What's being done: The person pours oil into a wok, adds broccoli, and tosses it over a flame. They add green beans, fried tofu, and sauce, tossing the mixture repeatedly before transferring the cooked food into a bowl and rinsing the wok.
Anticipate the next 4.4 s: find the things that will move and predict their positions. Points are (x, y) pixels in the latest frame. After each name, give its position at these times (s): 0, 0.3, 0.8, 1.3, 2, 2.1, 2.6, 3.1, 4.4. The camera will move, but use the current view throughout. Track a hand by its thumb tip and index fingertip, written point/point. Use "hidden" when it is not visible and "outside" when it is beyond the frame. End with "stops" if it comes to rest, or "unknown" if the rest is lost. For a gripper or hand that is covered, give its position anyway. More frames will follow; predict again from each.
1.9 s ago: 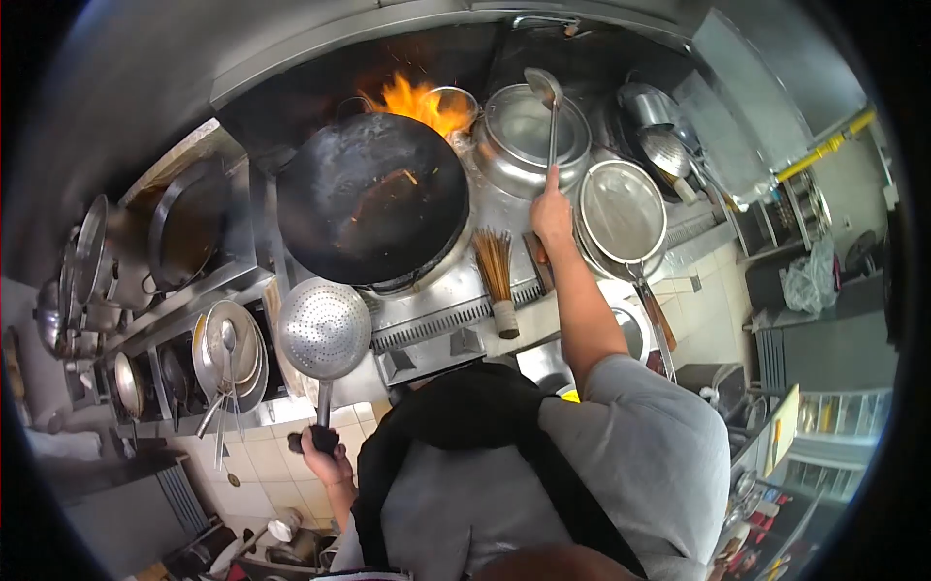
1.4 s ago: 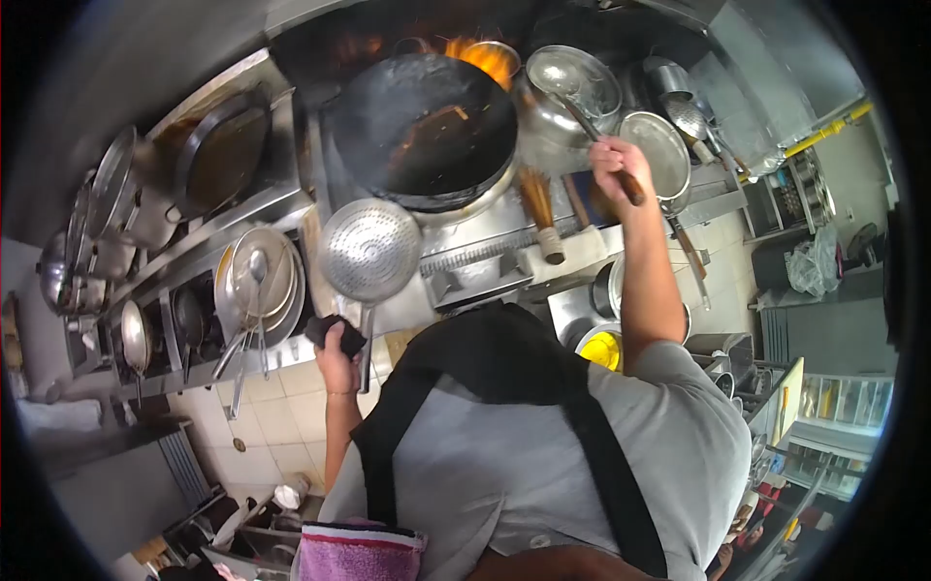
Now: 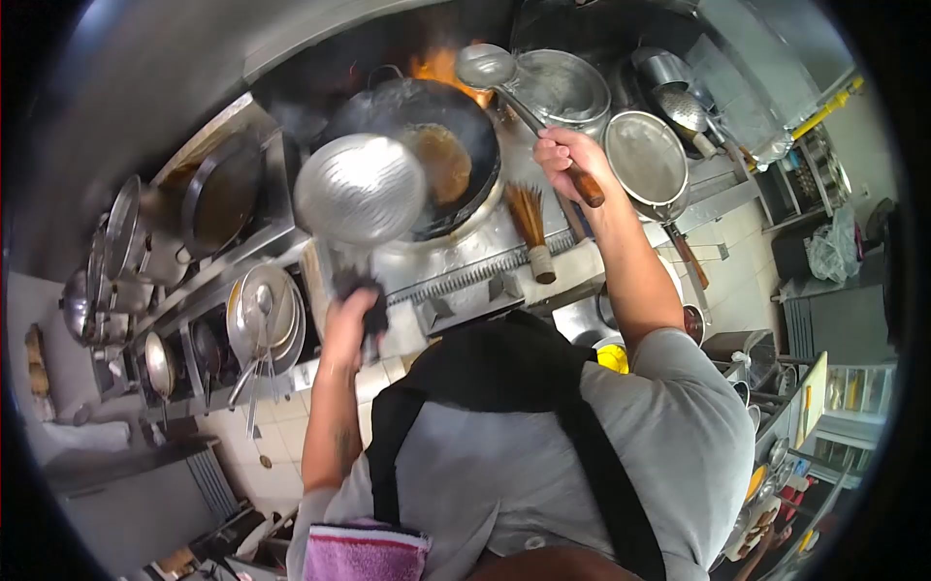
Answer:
long steel ladle with wooden grip: (522, 113) (465, 156) (570, 117) (524, 145) (574, 120) (565, 126) (533, 161) (550, 234) (550, 234)
large perforated steel skimmer: (359, 193) (421, 154) (354, 136) (413, 162) (320, 163) (282, 200) (354, 291) (360, 282) (360, 282)
small black cloth: (365, 302) (419, 221) (388, 234) (402, 249) (357, 274) (331, 311) (365, 383) (327, 391) (431, 475)
bamboo wok brush: (532, 232) (532, 232) (532, 232) (532, 232) (532, 232) (532, 232) (532, 232) (530, 231) (412, 180)
left hand: (370, 290)/(375, 291) (426, 200)/(429, 209) (403, 240)/(384, 231) (404, 227)/(410, 230) (370, 281)/(353, 271) (344, 315)/(331, 310) (369, 382)/(373, 369) (322, 388)/(331, 375) (442, 465)/(441, 465)
right hand: (544, 131)/(551, 133) (482, 194)/(481, 170) (560, 136)/(558, 139) (544, 172)/(543, 161) (563, 141)/(560, 140) (566, 136)/(573, 142) (550, 211)/(547, 181) (536, 258)/(558, 226) (424, 189)/(418, 168)

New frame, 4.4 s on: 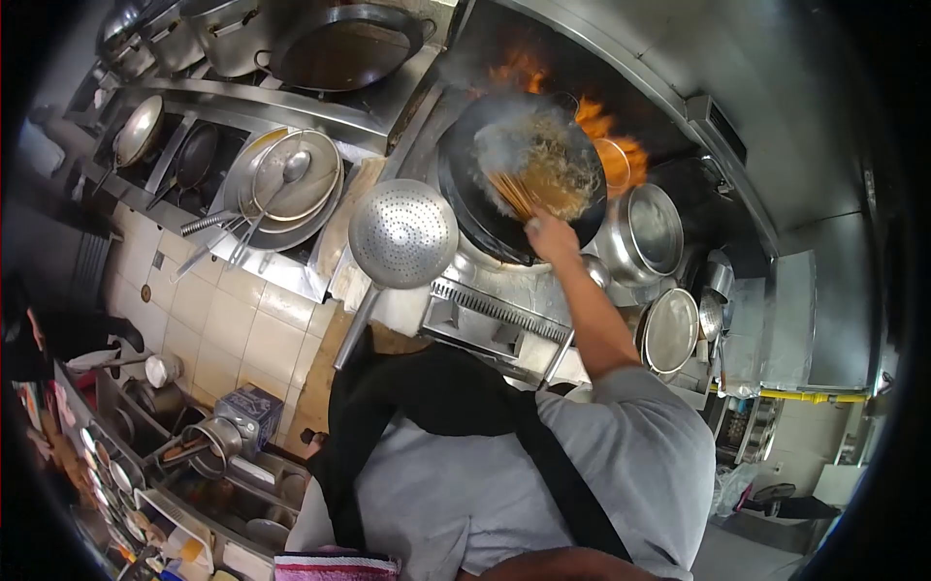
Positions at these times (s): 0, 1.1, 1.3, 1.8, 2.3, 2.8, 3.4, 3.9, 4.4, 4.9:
small black cloth: (311, 437) (303, 415) (302, 422) (312, 421) (249, 370) (321, 304) (394, 263) (509, 261) (507, 255) (478, 234)
bamboo wok brush: (521, 200) (560, 166) (536, 200) (574, 218) (584, 175) (578, 202) (513, 148) (633, 200) (603, 232) (614, 347)
left hand: (329, 437)/(326, 435) (311, 415)/(316, 421) (311, 419)/(315, 425) (322, 418)/(325, 421) (248, 360)/(258, 359) (322, 292)/(331, 289) (399, 240)/(406, 254) (523, 236)/(521, 260) (521, 236)/(521, 250) (493, 243)/(489, 246)
right hand: (533, 220)/(540, 199) (550, 187)/(553, 178) (544, 226)/(546, 206) (576, 238)/(580, 236) (577, 213)/(578, 200) (582, 218)/(585, 213) (518, 177)/(519, 175) (642, 238)/(649, 221) (601, 280)/(619, 261) (599, 387)/(617, 371)

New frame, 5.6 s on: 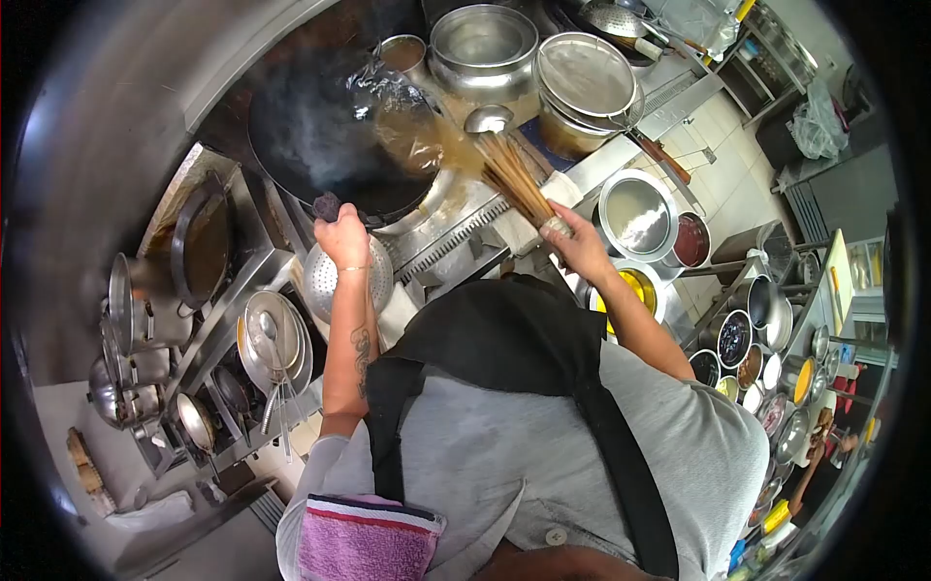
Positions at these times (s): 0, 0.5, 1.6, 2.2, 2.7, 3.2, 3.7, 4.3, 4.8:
long steel ladle with wooden grip: (490, 122) (490, 122) (609, 204) (640, 475) (636, 398) (634, 430) (630, 390) (431, 165) (451, 208)
small black cloth: (329, 208) (331, 260) (367, 203) (383, 199) (398, 269) hidden hidden (375, 341) (386, 307)
bamboo wok brush: (524, 189) (499, 173) hidden hidden (496, 186) stops
large black wok: (346, 138) (340, 149) (357, 147) (352, 139) (368, 147) stops
left hand: (344, 205)/(345, 213) (344, 257)/(330, 255) (365, 192)/(381, 195) (373, 190)/(399, 204) (398, 250)/(414, 273) (429, 243)/(434, 260) (428, 251)/(433, 268) (366, 327)/(382, 338) (399, 308)/(376, 299)
right hand: (545, 232)/(550, 204) (513, 204)/(519, 179) (552, 263)/(554, 246) (593, 412)/(606, 405) (602, 404)/(624, 389) (604, 410)/(620, 399) (587, 381)/(606, 349) (485, 211)/(466, 172) (515, 301)/(506, 271)

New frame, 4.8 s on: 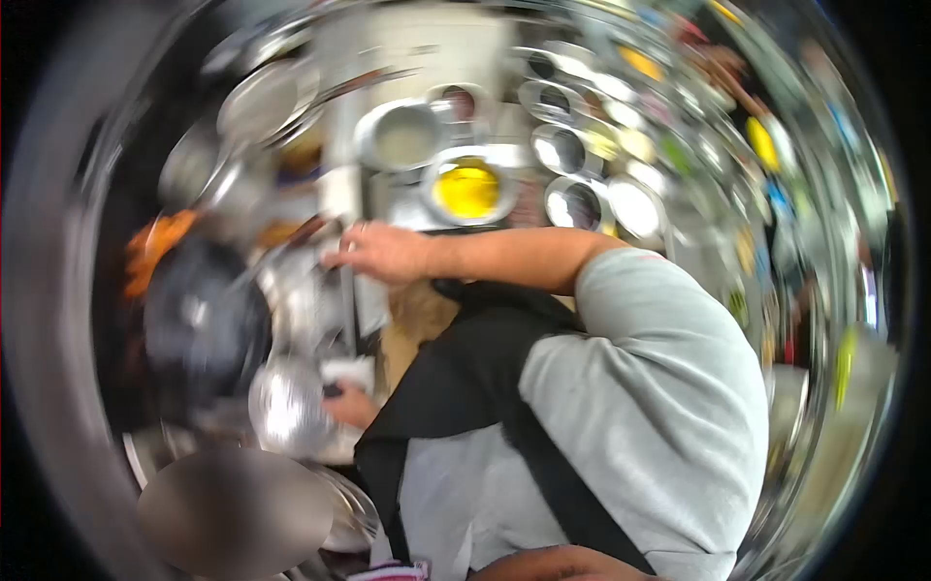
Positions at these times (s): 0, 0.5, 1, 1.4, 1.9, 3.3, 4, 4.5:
long steel ladle with wooden grip: (255, 269) hidden hidden hidden hidden (221, 262) (570, 262) (744, 282)
small black cloth: (335, 391) (372, 332) (430, 247) (478, 217) hidden (340, 401) (340, 401) hidden
small steel bowl: (744, 246) (744, 246) (729, 245) (732, 253) (726, 233) (141, 351) (283, 284) (692, 292)
fried tofu pieces with sliced vegetables: (744, 246) (744, 246) (729, 245) (729, 253) (721, 234) (200, 314) stops
left hand: (335, 378)/(318, 393) (366, 300)/(333, 302) (525, 241)/(501, 229) (584, 218)/(564, 202) (718, 230)/(714, 226) (158, 366)/(158, 370) (299, 328)/(304, 326) (692, 289)/(684, 295)
right hand: (363, 269)/(329, 259) (731, 258)/(734, 254) (750, 248)/(754, 244) (752, 261)/(750, 261) (755, 233)/(752, 228) (320, 253)/(292, 234) (565, 300)/(536, 293) (706, 335)/(695, 319)

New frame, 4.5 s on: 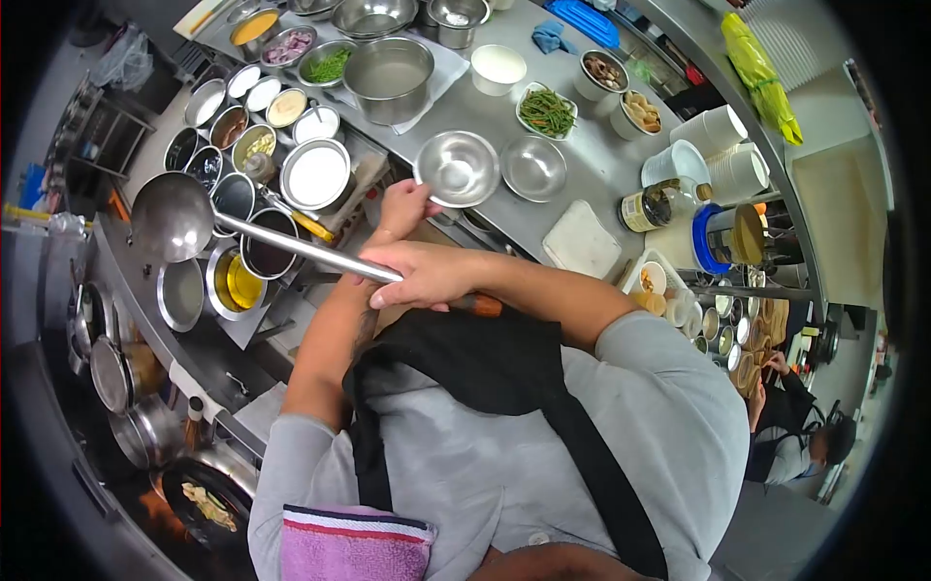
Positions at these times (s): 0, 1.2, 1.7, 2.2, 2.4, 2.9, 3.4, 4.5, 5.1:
long steel ladle with wooden grip: (291, 244) (183, 240) (185, 239) (174, 233) (171, 231) (172, 239) (147, 407) (186, 508) (178, 506)
small black cloth: hidden (323, 495) (313, 496) (294, 502) (275, 500) (308, 493) (261, 493) (255, 501) (253, 503)
large black wok: (208, 501) (208, 501) (208, 501) (208, 501) (208, 501) (208, 501) (208, 501) (228, 509) (225, 512)
fried tofu pieces with sliced vegetables: (209, 505) (209, 505) (209, 505) (209, 505) (209, 505) (209, 505) (209, 505) (202, 523) (200, 528)
left hand: (431, 182)/(434, 192) (313, 505)/(330, 515) (298, 491)/(309, 502) (279, 509)/(286, 502) (259, 517)/(263, 505) (289, 510)/(286, 489) (245, 511)/(244, 499) (239, 510)/(239, 508) (236, 514)/(233, 510)
right hand: (381, 303)/(364, 287) (193, 250)/(193, 239) (190, 250)/(195, 235) (179, 240)/(182, 230) (177, 240)/(180, 230) (182, 244)/(181, 241) (147, 389)/(147, 390) (177, 469)/(174, 489) (166, 459)/(164, 481)

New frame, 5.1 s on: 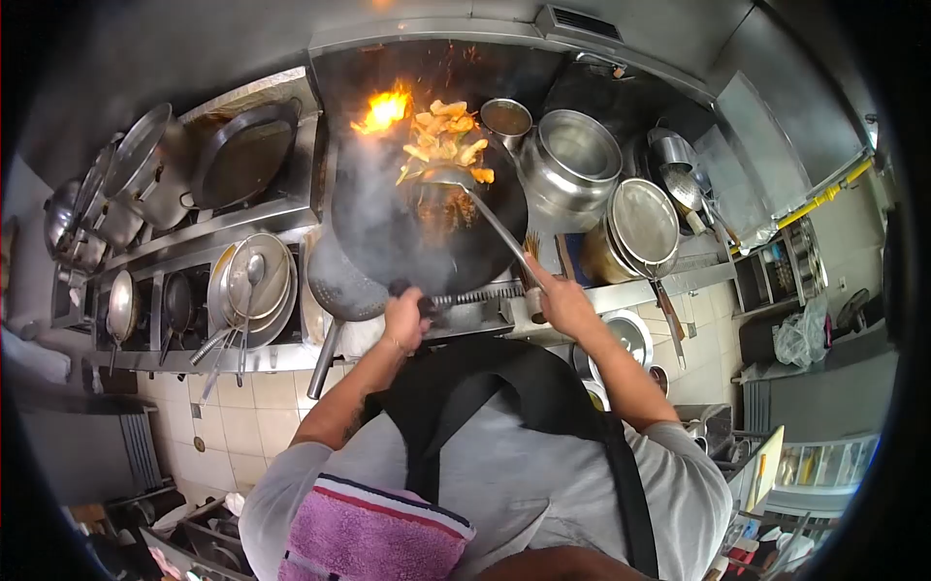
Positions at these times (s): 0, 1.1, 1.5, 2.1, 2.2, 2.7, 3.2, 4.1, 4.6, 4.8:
long steel ladle with wooden grip: (493, 221) (500, 234) (501, 227) (502, 226) (505, 233) (548, 152) (517, 126) (531, 141) (583, 472) (565, 576)
small black cloth: (412, 296) (414, 273) (408, 280) (405, 263) (408, 240) (424, 243) (370, 292) (375, 266) (499, 413) (533, 511)
large black wok: (429, 208) (431, 194) (429, 199) (430, 192) (430, 183) (438, 177) stops
fried tofu pieces with sliced vegetables: (442, 142) (439, 163) (442, 162) (444, 167) (442, 183) (445, 172) stops
left hand: (420, 286)/(427, 280) (414, 255)/(424, 256) (420, 272)/(425, 271) (416, 259)/(421, 260) (420, 237)/(425, 242) (426, 233)/(431, 236) (361, 269)/(381, 284) (380, 253)/(386, 269) (514, 415)/(510, 418) (532, 521)/(530, 516)
right hand: (545, 293)/(532, 251) (560, 292)/(538, 253) (556, 289)/(542, 249) (560, 286)/(540, 249) (562, 282)/(539, 248) (583, 221)/(577, 181) (519, 145)/(525, 149) (535, 195)/(543, 170) (531, 521)/(542, 508) outside

